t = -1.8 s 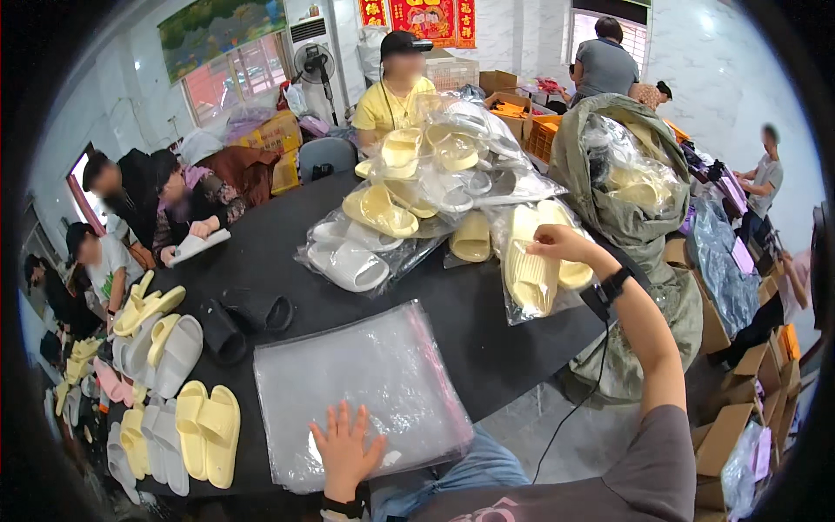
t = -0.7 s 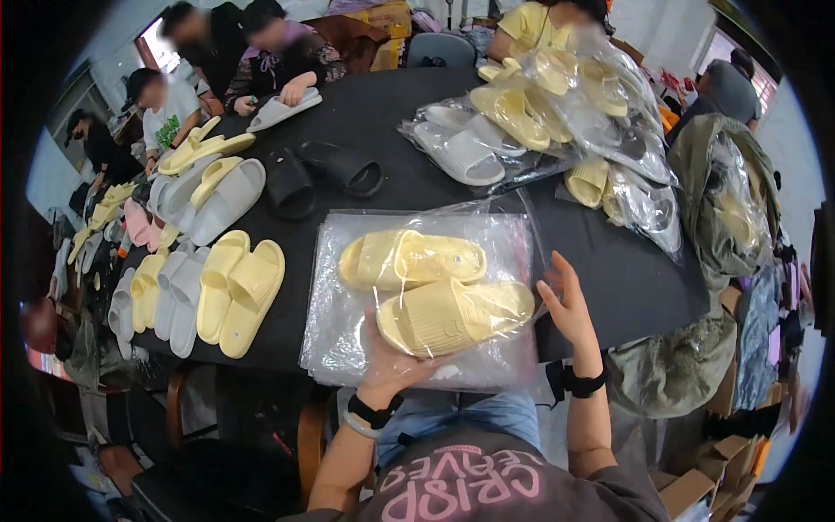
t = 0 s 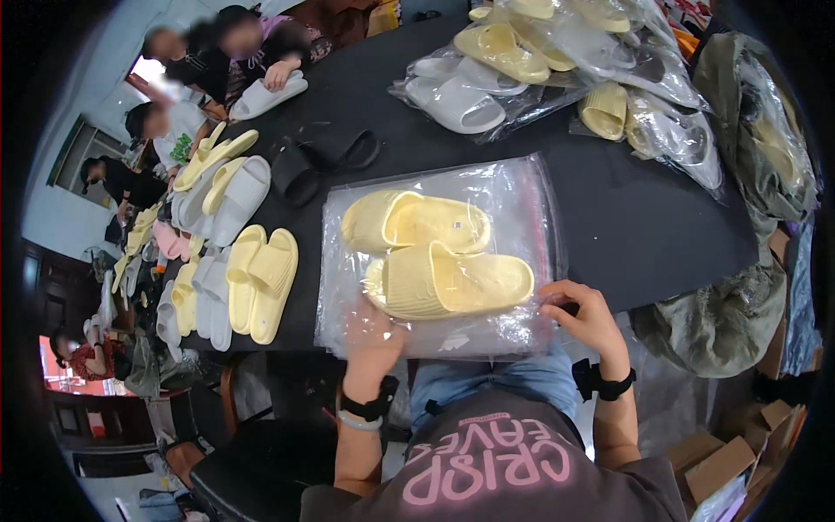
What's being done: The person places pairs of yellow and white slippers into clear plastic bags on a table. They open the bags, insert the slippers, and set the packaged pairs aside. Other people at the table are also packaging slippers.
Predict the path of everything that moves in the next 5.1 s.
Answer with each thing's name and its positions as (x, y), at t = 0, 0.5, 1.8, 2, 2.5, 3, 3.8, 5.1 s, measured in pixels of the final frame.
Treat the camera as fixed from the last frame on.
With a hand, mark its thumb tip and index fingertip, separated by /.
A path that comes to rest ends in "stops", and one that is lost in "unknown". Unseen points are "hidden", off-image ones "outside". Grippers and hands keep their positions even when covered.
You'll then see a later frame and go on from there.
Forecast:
pair of yellow slippers: (433, 253) (435, 257) (435, 257) (435, 257) (422, 258) (477, 253) (493, 301) (442, 258)
clear plastic bag: (441, 258) (433, 262) (427, 267) stops
left hand: (399, 317)/(388, 287) (338, 319)/(336, 310) (367, 294)/(354, 271) (362, 292)/(350, 270) (361, 291)/(349, 265) (375, 290)/(349, 266) (395, 299)/(369, 270) (447, 279)/(440, 244)
right hand: (545, 316)/(544, 296) (518, 308)/(536, 300) (525, 216)/(528, 209) (534, 237)/(539, 232) (431, 284)/(416, 270) (490, 272)/(470, 259) (508, 350)/(512, 304) (497, 316)/(506, 267)

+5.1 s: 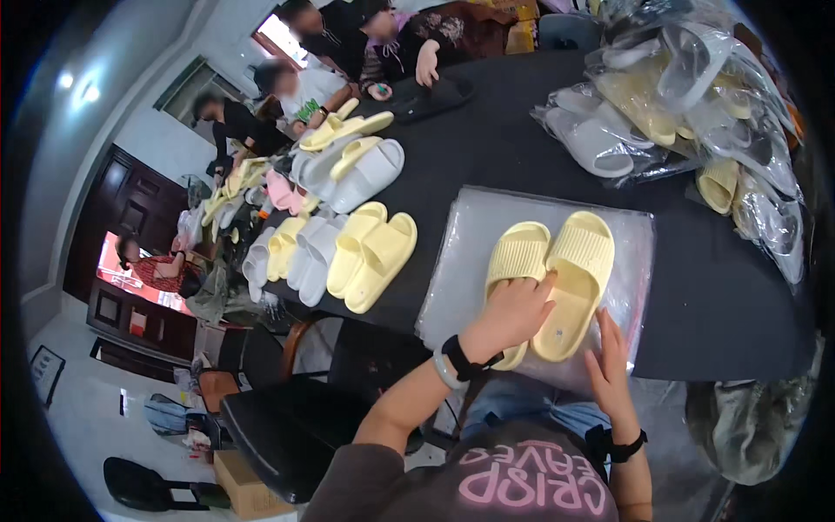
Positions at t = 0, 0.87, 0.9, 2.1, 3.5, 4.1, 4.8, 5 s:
pair of yellow slippers: (551, 284) (297, 238) (299, 237) (309, 237) stops
pair of grey-white slippers: (691, 76) (691, 76) (691, 76) (587, 141) (555, 279) (555, 280) (545, 278) (545, 278)
clear plastic bag: (691, 76) (691, 76) (691, 76) (585, 144) (541, 280) (543, 284) (526, 286) (530, 285)
left hand: (550, 304)/(553, 271) (320, 233)/(319, 218) (325, 235)/(323, 220) (524, 320)/(517, 283) (521, 329)/(516, 289) (400, 318)/(390, 296) (445, 309)/(445, 285) (466, 298)/(461, 271)
right hand: (583, 351)/(604, 309) (576, 360)/(592, 318) (575, 360)/(591, 318) (597, 202)/(602, 175) (632, 308)/(640, 299) (606, 342)/(621, 316) (639, 313)/(632, 310) (616, 303)/(606, 276)

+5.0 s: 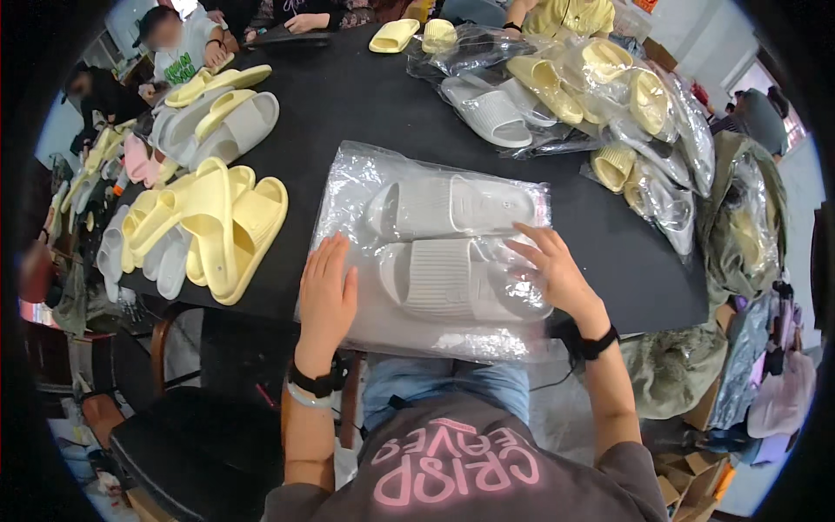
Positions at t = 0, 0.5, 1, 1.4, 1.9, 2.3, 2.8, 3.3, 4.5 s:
pair of grey-white slippers: (457, 244) (432, 237) (525, 253) (631, 238) (455, 247) (446, 250) (408, 247) (169, 205) (144, 192)
left hand: (352, 271)/(345, 240) (367, 271)/(351, 238) (381, 277)/(351, 237) (387, 294)/(361, 248) (359, 286)/(350, 253) (436, 293)/(438, 251) (410, 266)/(400, 244) (154, 216)/(155, 208) (254, 250)/(241, 216)
right hand: (520, 268)/(509, 241) (453, 251)/(447, 224) (551, 265)/(552, 252) (638, 281)/(657, 260) (446, 264)/(459, 234) (506, 296)/(522, 264) (512, 295)/(514, 266) (508, 297)/(514, 267) (500, 303)/(508, 271)

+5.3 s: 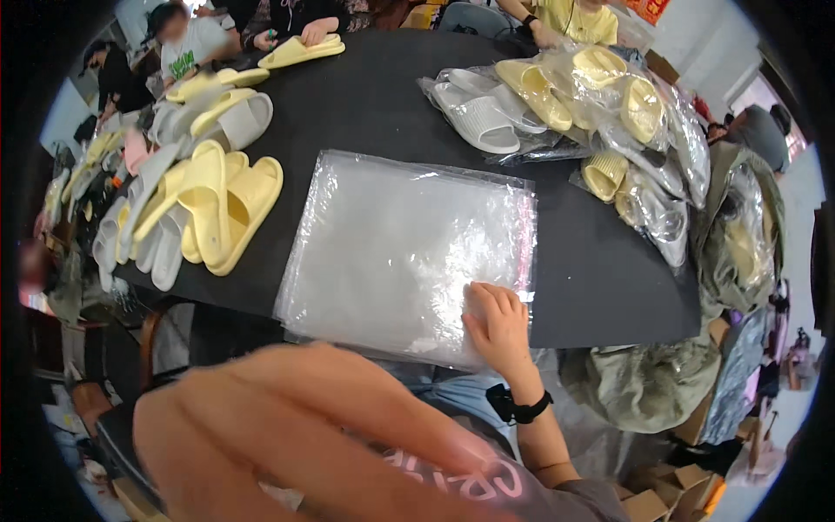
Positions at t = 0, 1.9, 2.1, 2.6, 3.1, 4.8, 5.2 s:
pair of grey-white slippers: (480, 111) (480, 111) (480, 111) (480, 111) (480, 111) (485, 96) (622, 183)
clear plastic bag: (483, 114) (483, 114) (483, 114) (483, 114) (483, 114) (488, 100) (622, 183)
right hand: (469, 318)/(476, 287) (475, 319)/(480, 290) (475, 322)/(481, 291) (474, 320)/(482, 290) (470, 323)/(478, 291) (519, 127)/(526, 124) (736, 219)/(742, 202)

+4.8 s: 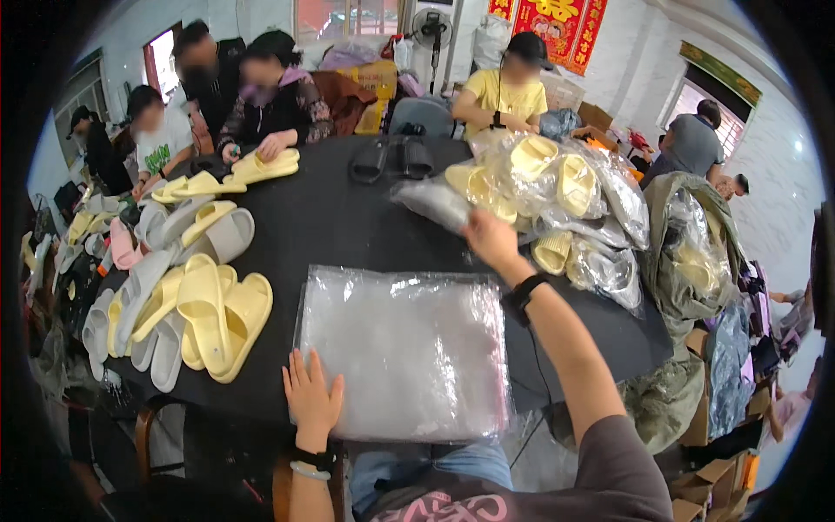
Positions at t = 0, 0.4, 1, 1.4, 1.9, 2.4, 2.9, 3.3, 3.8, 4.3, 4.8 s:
pair of grey-white slippers: (437, 204) (563, 260) (463, 348) (441, 359) (430, 341) (420, 349) (414, 349) (405, 347) (394, 352) (526, 352) (434, 367)
clear plastic bag: (440, 206) (562, 260) (447, 344) (424, 356) (410, 348) (407, 359) (404, 361) (406, 360) (401, 359) (398, 359) (338, 312)
left hand: (338, 378)/(310, 350) (338, 379)/(309, 351) (334, 380)/(311, 348) (328, 384)/(312, 351) (341, 400)/(329, 372) (266, 377)/(265, 360) (290, 400)/(279, 375) (308, 383)/(307, 354) (326, 389)/(321, 362) (352, 405)/(327, 367) (354, 412)/(339, 374)
right hand: (469, 229)/(475, 224) (666, 255)/(670, 239) (365, 394)/(364, 359) (499, 392)/(503, 359) (430, 382)/(442, 375) (516, 359)/(504, 355) (498, 373)/(486, 384) (459, 373)/(441, 365) (409, 367)/(397, 358) (545, 373)/(529, 353) (471, 418)/(463, 397)

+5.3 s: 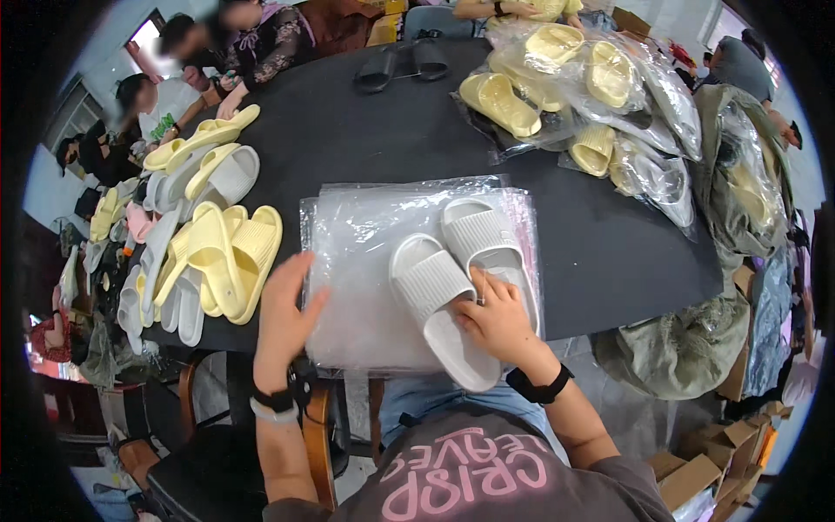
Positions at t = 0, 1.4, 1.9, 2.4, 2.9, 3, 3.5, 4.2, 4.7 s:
pair of grey-white slippers: (467, 287) (464, 288) (464, 287) (463, 288) (410, 282) (408, 285) (412, 276) (218, 297) (114, 265)
left hand: (327, 292)/(311, 257) (319, 210)/(320, 206) (326, 206)/(324, 190) (357, 303)/(346, 267) (337, 297)/(327, 268) (325, 302)/(312, 276) (429, 298)/(420, 267) (223, 321)/(215, 310) (115, 272)/(107, 259)
right hand: (462, 321)/(458, 305) (458, 320)/(455, 304) (456, 320)/(453, 304) (464, 316)/(461, 291) (407, 319)/(398, 281) (419, 338)/(408, 299) (480, 320)/(478, 285) (480, 323)/(476, 297) (478, 322)/(475, 294)

